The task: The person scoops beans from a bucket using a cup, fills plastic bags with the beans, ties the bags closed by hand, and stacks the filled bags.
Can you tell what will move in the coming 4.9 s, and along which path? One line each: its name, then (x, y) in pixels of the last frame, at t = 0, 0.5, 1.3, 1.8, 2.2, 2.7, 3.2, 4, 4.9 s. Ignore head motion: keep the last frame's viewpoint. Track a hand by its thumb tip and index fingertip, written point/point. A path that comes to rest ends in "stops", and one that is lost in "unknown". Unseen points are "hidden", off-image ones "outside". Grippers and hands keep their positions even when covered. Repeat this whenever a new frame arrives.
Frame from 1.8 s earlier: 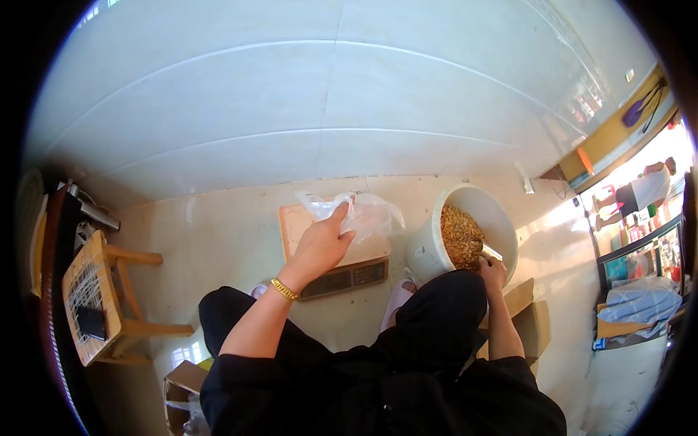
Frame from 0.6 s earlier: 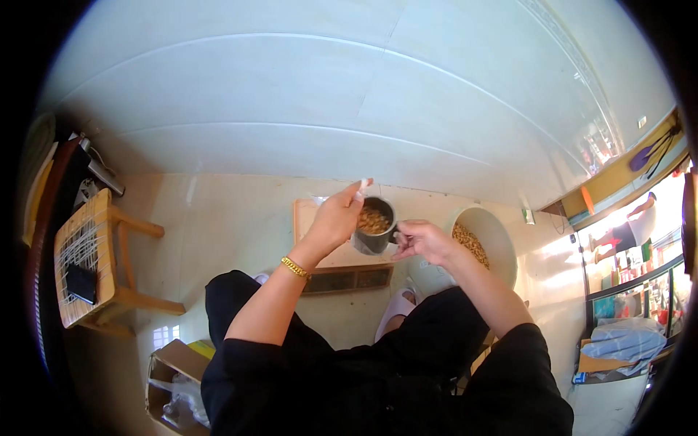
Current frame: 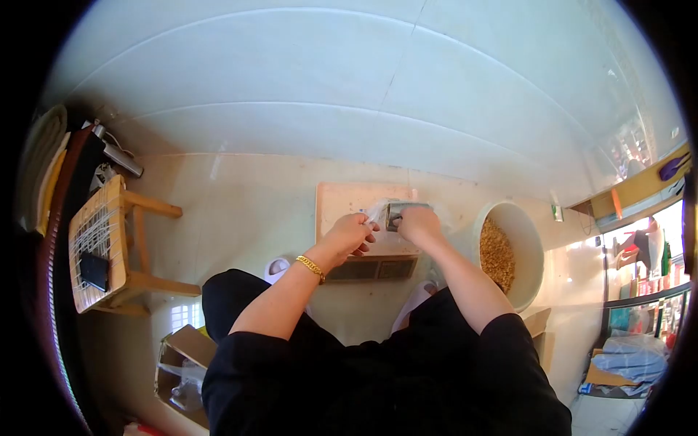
metal cup with handle: (407, 215) (391, 210) (449, 185) (521, 247) (508, 248) (491, 259) (500, 261) (467, 196) (406, 207)
clear plastic bag with smiley print: (378, 223) (375, 224) (393, 222) (400, 219) (401, 217) (404, 215) (404, 217) (396, 219) (377, 222)
left hand: (372, 226)/(377, 231) (371, 226)/(371, 229) (373, 221)/(373, 229) (382, 225)/(380, 229) (386, 225)/(382, 230) (394, 222)/(389, 229) (387, 223)/(385, 229) (375, 215)/(376, 221) (375, 219)/(374, 218)
right hand: (397, 220)/(405, 222) (389, 233)/(389, 235) (475, 177)/(474, 199) (527, 248)/(530, 253) (499, 256)/(506, 255) (487, 261)/(490, 266) (515, 264)/(513, 269) (502, 200)/(500, 208) (392, 221)/(401, 222)

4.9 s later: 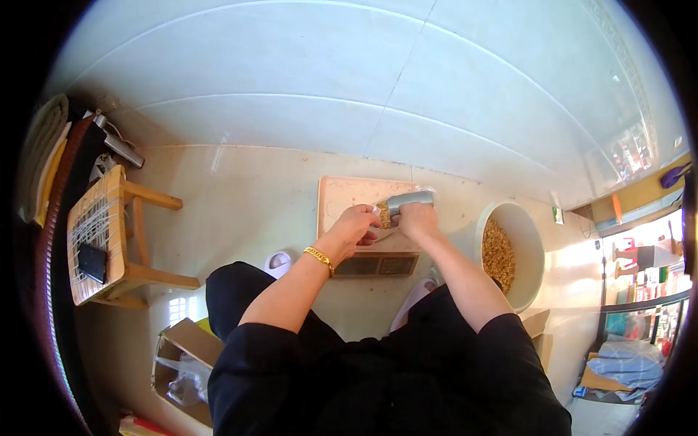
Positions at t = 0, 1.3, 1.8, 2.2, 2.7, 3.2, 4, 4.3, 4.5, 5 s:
metal cup with handle: (410, 204) (412, 202) (409, 202) (408, 201) (413, 199) (410, 206) (397, 205) (401, 209) (415, 211) (520, 234)
clear plastic bag with smiley print: (382, 218) (386, 218) (386, 217) (385, 217) (387, 217) (384, 219) (378, 219) (381, 217) (389, 222) (400, 215)
right hand: (396, 218)/(405, 218) (403, 217)/(408, 218) (402, 217)/(408, 217) (401, 220)/(406, 219) (410, 210)/(415, 209) (402, 219)/(409, 217) (390, 221)/(397, 219) (405, 213)/(410, 213) (432, 209)/(431, 215) (540, 240)/(536, 249)

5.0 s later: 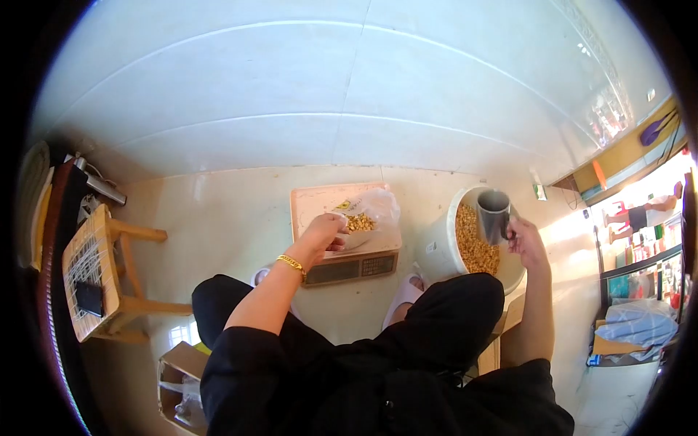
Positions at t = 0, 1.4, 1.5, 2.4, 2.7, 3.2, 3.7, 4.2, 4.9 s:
metal cup with handle: (493, 216) (478, 245) stops
clear plastic bag with smiley print: (364, 216) (363, 210) (361, 216) (354, 219) (360, 224) (359, 233) (354, 227) (347, 220) (346, 221)
left hand: (343, 221)/(347, 222) (340, 190)/(344, 188) (338, 203)/(339, 205) (347, 217)/(349, 215) (354, 222)/(357, 214) (352, 225)/(356, 218) (345, 223)/(345, 220) (358, 227)/(356, 221) (349, 215)/(353, 217)
right hand: (512, 217)/(510, 227) (402, 190)/(400, 193) (386, 212)/(387, 214) (351, 224)/(342, 217) (356, 225)/(353, 226) (360, 224)/(359, 226) (360, 213)/(358, 223) (365, 210)/(364, 216) (361, 222)/(358, 215)

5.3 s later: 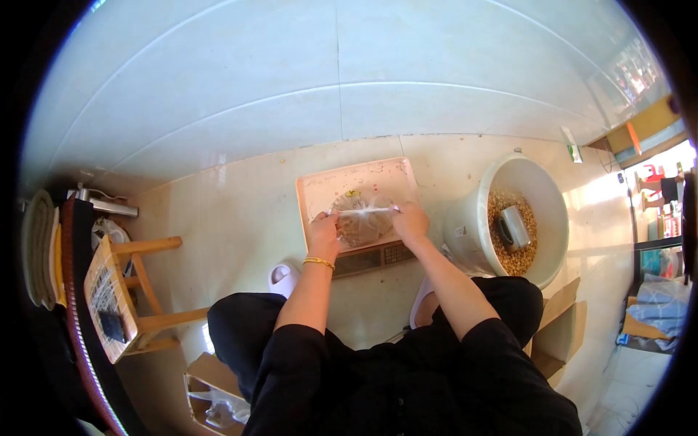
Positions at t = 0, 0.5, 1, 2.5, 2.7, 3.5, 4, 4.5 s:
clear plastic bag with smiley print: (362, 218) (360, 215) (367, 218) (361, 218) (362, 217) (364, 219) (369, 210) (551, 199)
left hand: (337, 209)/(339, 209) (335, 195)/(338, 198) (373, 202)/(372, 199) (356, 220)/(357, 216) (358, 221)/(361, 216) (347, 222)/(350, 212) (359, 204)/(361, 187) (401, 199)/(408, 177)
right hand: (392, 208)/(395, 211) (391, 187)/(382, 198) (363, 213)/(360, 207) (371, 216)/(370, 215) (369, 223)/(366, 223) (375, 216)/(374, 208) (357, 220)/(358, 215) (569, 209)/(573, 194)

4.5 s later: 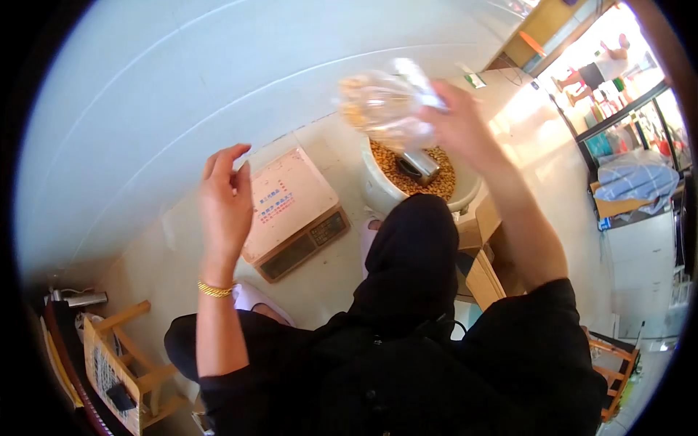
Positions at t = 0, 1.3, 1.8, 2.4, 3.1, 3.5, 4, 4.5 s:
clear plastic bag with smiley print: (384, 107) hidden hidden hidden hidden (491, 253) stops
clear plastic bag with smiley print: hidden hidden hidden hidden hidden outside (246, 426) (244, 430)
left hand: (246, 167)/(245, 149) (224, 244)/(225, 235) (232, 234)/(232, 225) (218, 242)/(217, 233) (204, 277)/(203, 269) (136, 398)/(122, 393) (269, 419)/(265, 420) outside/(268, 432)
right hand: (418, 108)/(418, 95) (486, 279)/(482, 279) (512, 217)/(512, 217) (356, 201)/(356, 196) (348, 195)/(347, 191) (335, 199)/(331, 196) (341, 195)/(338, 192) (330, 204)/(329, 199)

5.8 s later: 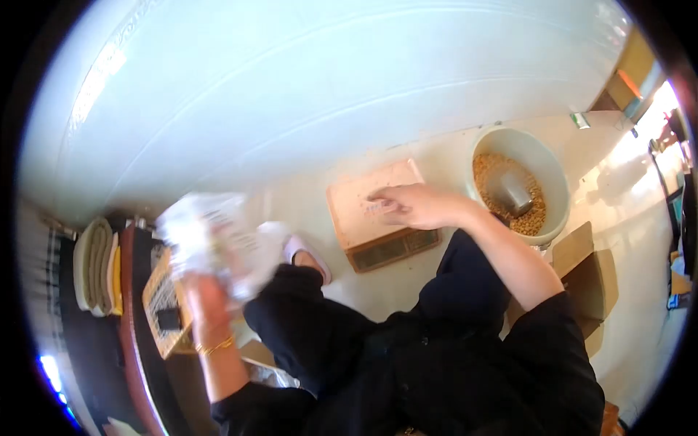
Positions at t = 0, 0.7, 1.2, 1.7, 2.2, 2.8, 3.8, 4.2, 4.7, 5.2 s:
clear plastic bag with smiley print: (218, 240) (375, 176) (362, 183) (374, 214) (361, 191) (364, 167) (368, 180) (365, 171) (354, 177) (355, 196)
left hand: (198, 253)/(208, 232) (360, 180)/(349, 149) (277, 190)/(279, 188) (354, 191)/(368, 201) (348, 197)/(347, 201) (313, 189)/(305, 167) (351, 218)/(347, 206) (317, 193)/(319, 187) (286, 180)/(295, 184) (314, 179)/(329, 187)
right hand: (384, 222)/(371, 196) (394, 170)/(394, 159) (424, 154)/(423, 147) (362, 202)/(352, 194) (397, 194)/(395, 184) (407, 145)/(404, 146) (402, 146)/(398, 141) (416, 139)/(414, 135) (413, 142)/(410, 136) (362, 206)/(355, 190)

